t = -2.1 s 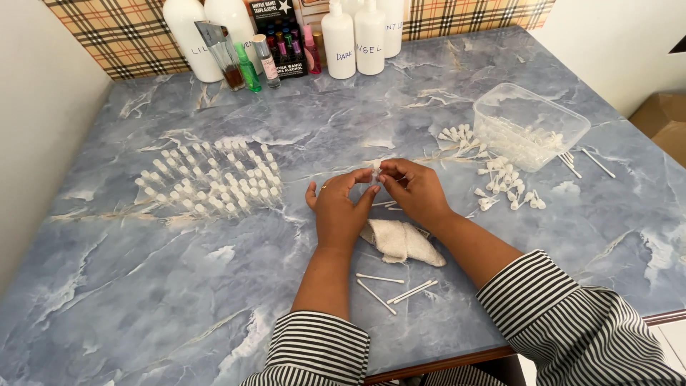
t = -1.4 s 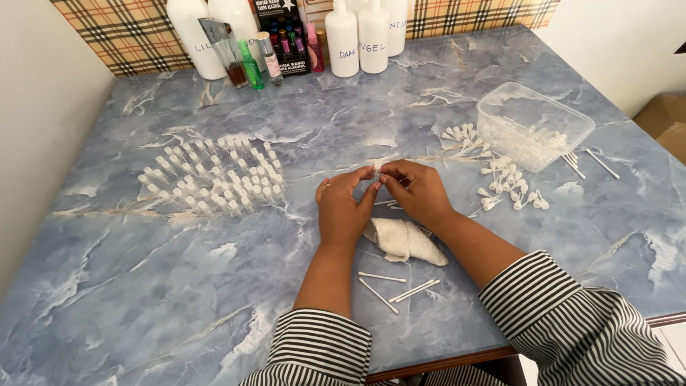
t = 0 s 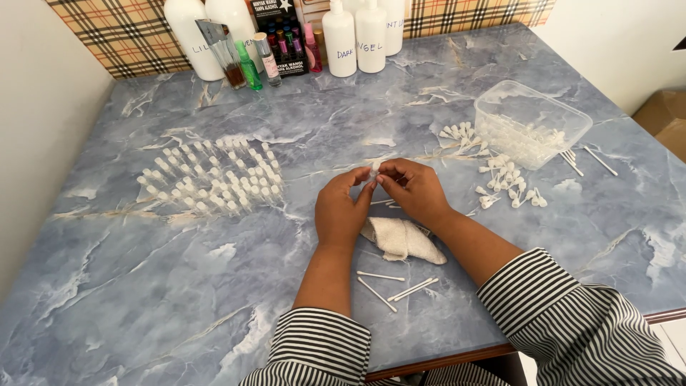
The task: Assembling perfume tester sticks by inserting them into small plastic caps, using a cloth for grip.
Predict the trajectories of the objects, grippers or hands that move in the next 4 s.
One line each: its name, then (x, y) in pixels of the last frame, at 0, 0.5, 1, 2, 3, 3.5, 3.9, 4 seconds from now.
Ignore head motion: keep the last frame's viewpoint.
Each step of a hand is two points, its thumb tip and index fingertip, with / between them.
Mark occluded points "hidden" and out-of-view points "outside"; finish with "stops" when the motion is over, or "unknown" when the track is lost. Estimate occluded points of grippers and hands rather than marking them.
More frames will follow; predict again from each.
small clear vial with white cap: (374, 172) (373, 175) (375, 174) (264, 203) (256, 209) stops
left hand: (374, 185)/(369, 169) (371, 187)/(369, 172) (373, 185)/(371, 172) (265, 214)/(257, 200) (258, 215)/(249, 201) (261, 214)/(250, 205) (256, 215)/(247, 210) (254, 215)/(247, 213)
right hand: (381, 178)/(378, 172) (380, 181)/(376, 175) (380, 183)/(377, 177) (279, 219)/(272, 199) (273, 225)/(265, 207) stops

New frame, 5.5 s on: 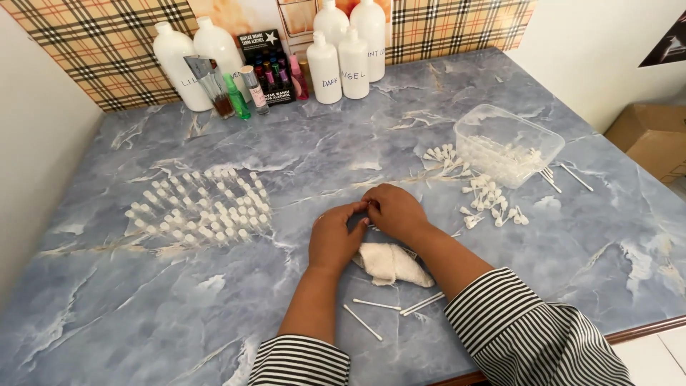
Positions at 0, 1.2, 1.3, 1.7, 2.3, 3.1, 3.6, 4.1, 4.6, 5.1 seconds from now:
small clear uncapped vial: hidden hidden hidden hidden hidden hidden hidden (448, 129) (405, 174) (370, 206)
left hand: (366, 220)/(367, 206) (363, 222)/(365, 210) (366, 220)/(369, 209) (415, 161)/(418, 152) (456, 138)/(459, 135) (459, 137)/(453, 123) (456, 140)/(461, 130) (452, 140)/(452, 124) (412, 182)/(408, 172) (378, 209)/(372, 199)
right hand: (371, 207)/(366, 202) (376, 211)/(372, 210) (376, 205)/(372, 202) (447, 136)/(443, 126) (467, 137)/(464, 138) (464, 141)/(465, 144) (472, 131)/(469, 129) (464, 131)/(454, 127) (412, 173)/(405, 159) (375, 206)/(373, 195)

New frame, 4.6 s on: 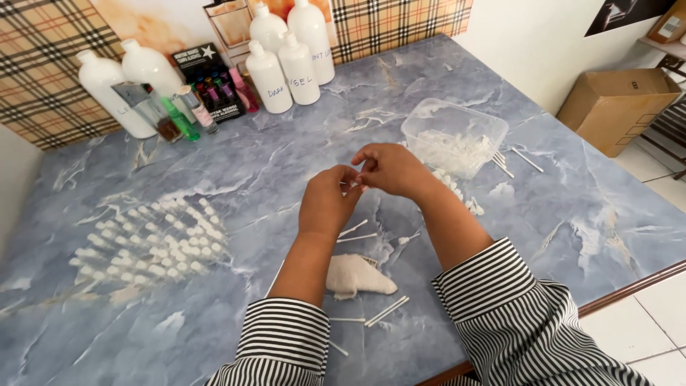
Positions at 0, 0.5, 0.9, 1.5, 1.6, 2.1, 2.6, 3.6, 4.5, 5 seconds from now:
small clear uncapped vial: (355, 182) (324, 220) (322, 222) (317, 221) (316, 221) (317, 219) (314, 218) (315, 215) stops
left hand: (361, 191)/(357, 181) (330, 223)/(323, 213) (325, 229)/(322, 214) (319, 229)/(313, 209) (319, 228)/(313, 208) (320, 228)/(314, 207) (318, 228)/(311, 205) (321, 225)/(306, 195) (311, 221)/(295, 197) (324, 224)/(315, 199)
right hand: (362, 180)/(355, 166) (329, 219)/(327, 207) (332, 219)/(328, 212) (333, 217)/(329, 212) (333, 217)/(329, 212) (331, 215)/(326, 202) (333, 215)/(325, 204) (328, 214)/(320, 200) (329, 214)/(326, 207) (327, 214)/(322, 202)

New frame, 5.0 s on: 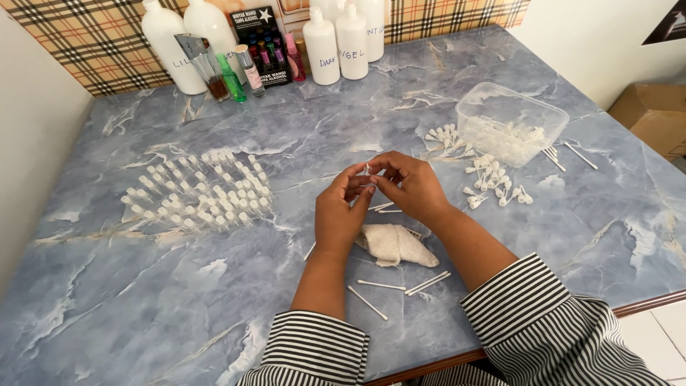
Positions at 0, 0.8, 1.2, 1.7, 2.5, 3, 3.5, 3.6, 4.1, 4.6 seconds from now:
left hand: (373, 189)/(366, 163) (368, 181)/(356, 166) (366, 181)/(356, 166) (361, 183)/(354, 166) (364, 182)/(356, 166) (363, 183)/(357, 169) (357, 179)/(352, 165) (357, 179)/(353, 165) (360, 183)/(355, 166) (370, 189)/(360, 168)
right hand: (375, 181)/(372, 168) (376, 172)/(372, 168) (373, 176)/(372, 170) (373, 177)/(369, 172) (373, 179)/(370, 174) (372, 180)/(368, 175) (373, 186)/(369, 180) (374, 190)/(370, 184) (388, 209)/(383, 196) (371, 187)/(368, 172)

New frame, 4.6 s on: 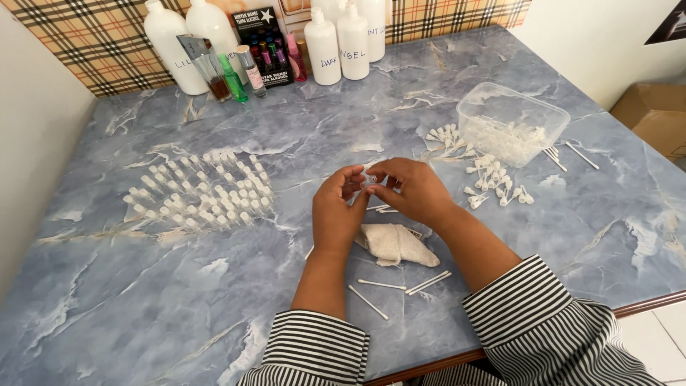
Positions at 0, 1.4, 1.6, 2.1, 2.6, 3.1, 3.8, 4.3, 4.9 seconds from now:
small clear uncapped vial: (364, 181) (364, 182) (354, 180) (343, 175) (339, 172) (349, 172) (356, 178) (362, 178) (362, 177)
cream cloth: (396, 244) (396, 244) (396, 244) (391, 239) (380, 188) (387, 188) (376, 197) (378, 202) (379, 202)
left hand: (372, 190)/(362, 169) (371, 186)/(369, 175) (359, 183)/(357, 170) (349, 179)/(344, 169) (347, 174)/(340, 164) (358, 174)/(350, 164) (364, 178)/(359, 167) (367, 181)/(364, 167) (362, 178)/(362, 167)
right hand: (372, 188)/(370, 173) (378, 181)/(372, 166) (376, 185)/(373, 173) (371, 222)/(370, 217) (383, 169)/(385, 164) (387, 164)/(388, 160) (370, 178)/(369, 166) (373, 176)/(376, 172) (377, 175)/(378, 171)

